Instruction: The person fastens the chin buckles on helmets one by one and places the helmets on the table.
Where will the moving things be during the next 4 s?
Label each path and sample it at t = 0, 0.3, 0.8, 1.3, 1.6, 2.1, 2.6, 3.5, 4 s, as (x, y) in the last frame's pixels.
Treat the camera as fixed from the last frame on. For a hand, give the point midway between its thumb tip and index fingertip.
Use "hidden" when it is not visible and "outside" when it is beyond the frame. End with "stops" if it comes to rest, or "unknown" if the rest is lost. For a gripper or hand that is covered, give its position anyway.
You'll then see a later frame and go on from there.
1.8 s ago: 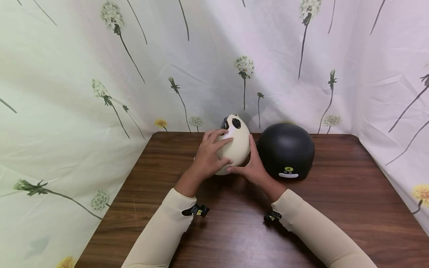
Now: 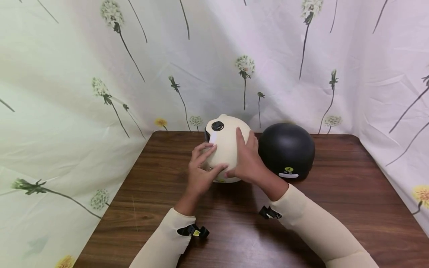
cream helmet: (229, 147) (228, 147) (225, 147) (221, 146) (221, 146) (220, 145) (219, 145) (219, 150) (222, 155)
left hand: (212, 156) (208, 154) (201, 152) (199, 151) (200, 148) (202, 145) (205, 141) (202, 143) (207, 146)
right hand: (222, 150) (217, 149) (209, 149) (208, 146) (210, 145) (213, 142) (216, 143) (213, 148) (216, 150)

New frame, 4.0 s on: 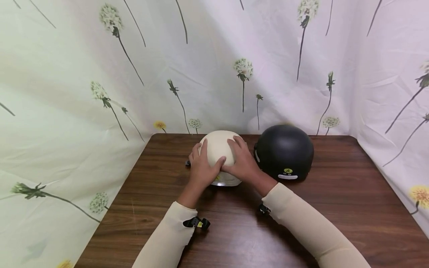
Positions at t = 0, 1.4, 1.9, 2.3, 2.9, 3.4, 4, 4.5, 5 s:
left hand: (207, 148) (207, 148) (208, 146) (216, 143) (240, 144) (254, 148) (264, 150) (266, 150) (267, 153)
right hand: (215, 152) (219, 154) (221, 152) (229, 151) (250, 148) (268, 146) (289, 144) (299, 143) (299, 146)

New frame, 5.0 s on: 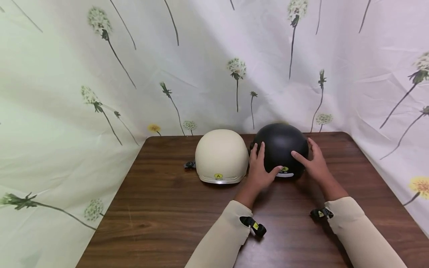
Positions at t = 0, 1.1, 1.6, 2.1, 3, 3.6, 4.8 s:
right hand: (293, 144) (294, 143) (292, 144) (289, 147) (286, 151) (289, 147) (287, 148)

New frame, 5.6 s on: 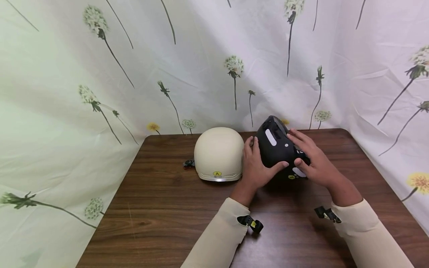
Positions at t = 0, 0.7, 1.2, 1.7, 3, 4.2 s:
left hand: (262, 148) (261, 147) (261, 148) (260, 150) (264, 138) (289, 141)
right hand: (281, 147) (286, 142) (302, 139) (303, 140) (312, 134) (321, 134)

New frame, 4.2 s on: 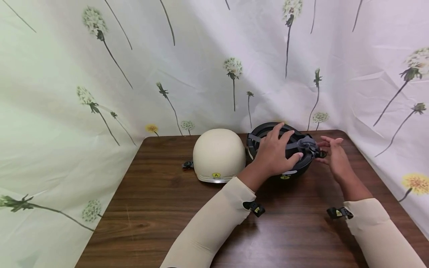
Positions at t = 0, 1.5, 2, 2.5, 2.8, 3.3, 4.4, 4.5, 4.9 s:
left hand: (288, 142) (296, 146) (296, 145) (299, 138) (297, 138) (294, 137) (293, 134) (292, 134) (287, 131)
right hand: (319, 135) (318, 130) (317, 128) (323, 116) (314, 116) (309, 118) (303, 120) (303, 120) (308, 124)

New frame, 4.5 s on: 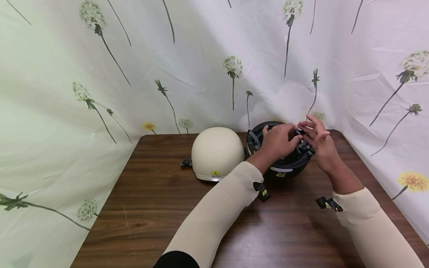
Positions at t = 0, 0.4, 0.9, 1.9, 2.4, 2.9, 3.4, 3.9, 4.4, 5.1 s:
left hand: (291, 134) (286, 131) (285, 130) (289, 133) (288, 132) (284, 130) (282, 130) (281, 130) (278, 130) (276, 131)
right hand: (303, 119) (307, 124) (308, 136) (305, 154) (306, 148) (302, 138) (298, 131) stops

